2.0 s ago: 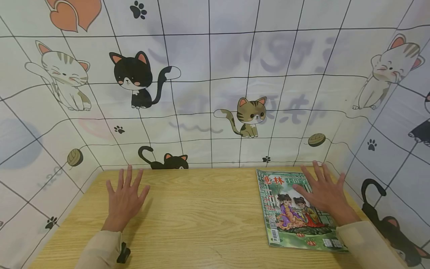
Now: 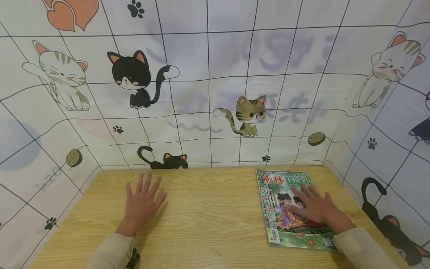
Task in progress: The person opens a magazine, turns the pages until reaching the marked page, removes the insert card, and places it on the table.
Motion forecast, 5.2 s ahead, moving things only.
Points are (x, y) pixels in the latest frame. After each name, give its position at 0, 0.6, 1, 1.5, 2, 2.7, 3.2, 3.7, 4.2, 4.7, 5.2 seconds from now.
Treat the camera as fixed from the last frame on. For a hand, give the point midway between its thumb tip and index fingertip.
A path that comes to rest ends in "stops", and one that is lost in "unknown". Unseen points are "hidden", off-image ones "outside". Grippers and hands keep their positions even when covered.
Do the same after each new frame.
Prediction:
green illustrated magazine: (296, 208) (294, 208) (286, 208) (277, 208) (262, 208) (245, 209) (241, 210) (232, 209) (227, 210) stops
left hand: (165, 186) (180, 191) (192, 194) unknown
right hand: (293, 197) (292, 198) (284, 198) (275, 198) (262, 199) (246, 199) (242, 200) (250, 217) (257, 232) (255, 230) (254, 229)

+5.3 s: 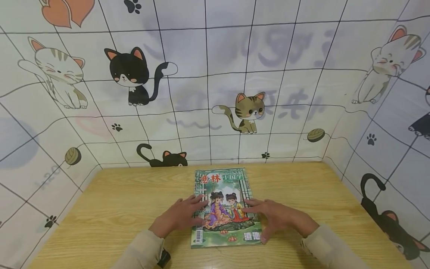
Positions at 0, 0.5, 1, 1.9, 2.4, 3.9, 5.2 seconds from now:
green illustrated magazine: (224, 206) (224, 206) (224, 206) (224, 206) (225, 206) (225, 206) (210, 206)
left hand: (210, 213) (229, 232) (229, 236) (229, 232) (225, 228) (220, 213) (203, 217)
right hand: (254, 226) (252, 224) (252, 225) (251, 218) (252, 212) (250, 191) (251, 224)

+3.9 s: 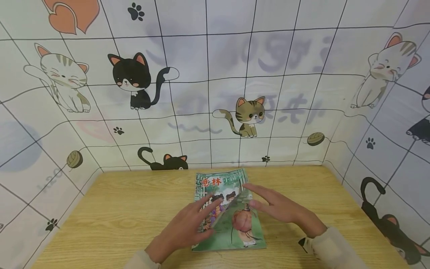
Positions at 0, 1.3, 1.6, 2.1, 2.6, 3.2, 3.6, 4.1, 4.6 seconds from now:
green illustrated magazine: (225, 209) (211, 209) (204, 209) stops
left hand: (220, 216) (204, 220) (204, 219) (205, 220) (211, 230) (211, 230) (210, 228) (211, 226) (218, 227)
right hand: (250, 194) (252, 227) (252, 227) unknown

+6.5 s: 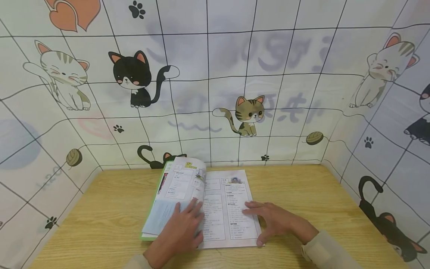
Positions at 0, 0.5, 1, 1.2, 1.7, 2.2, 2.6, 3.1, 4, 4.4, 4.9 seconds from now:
left hand: (205, 224) (203, 221) (203, 222) (204, 222) (209, 228) (208, 228) (206, 224) (217, 224) (216, 227) (209, 231) (204, 230)
right hand: (253, 228) (253, 228) (252, 227) (250, 226) (248, 223) (248, 221) (249, 214) (249, 206) (253, 202) (251, 226) (251, 226)

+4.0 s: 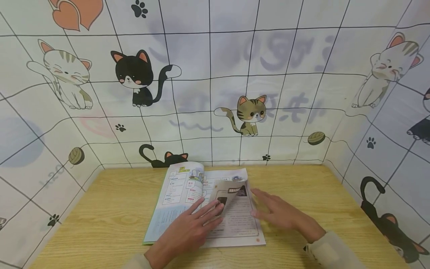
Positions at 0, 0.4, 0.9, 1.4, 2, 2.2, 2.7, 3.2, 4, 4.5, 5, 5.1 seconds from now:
left hand: (217, 226) (210, 230) (205, 229) (205, 223) (205, 223) (205, 223) (209, 226) (210, 230) (209, 226) (221, 225) stops
right hand: (254, 202) (252, 226) (252, 226) (252, 226) (252, 225) (252, 225) (251, 225) (249, 222) (247, 215) (247, 206) (253, 194) (254, 197)

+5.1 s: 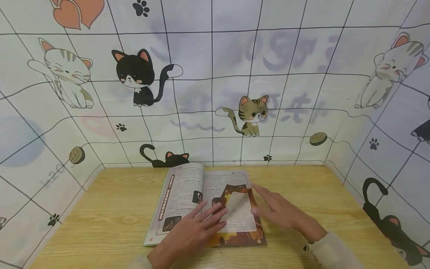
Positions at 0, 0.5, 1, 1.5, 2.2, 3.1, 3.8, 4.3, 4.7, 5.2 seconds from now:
left hand: (221, 229) (211, 228) (207, 227) (205, 221) (209, 223) (211, 227) (216, 219) (221, 227) (216, 230) (207, 230)
right hand: (255, 198) (254, 226) (254, 226) (254, 226) (253, 224) (249, 217) (248, 202) (253, 195) (251, 205) (250, 222)

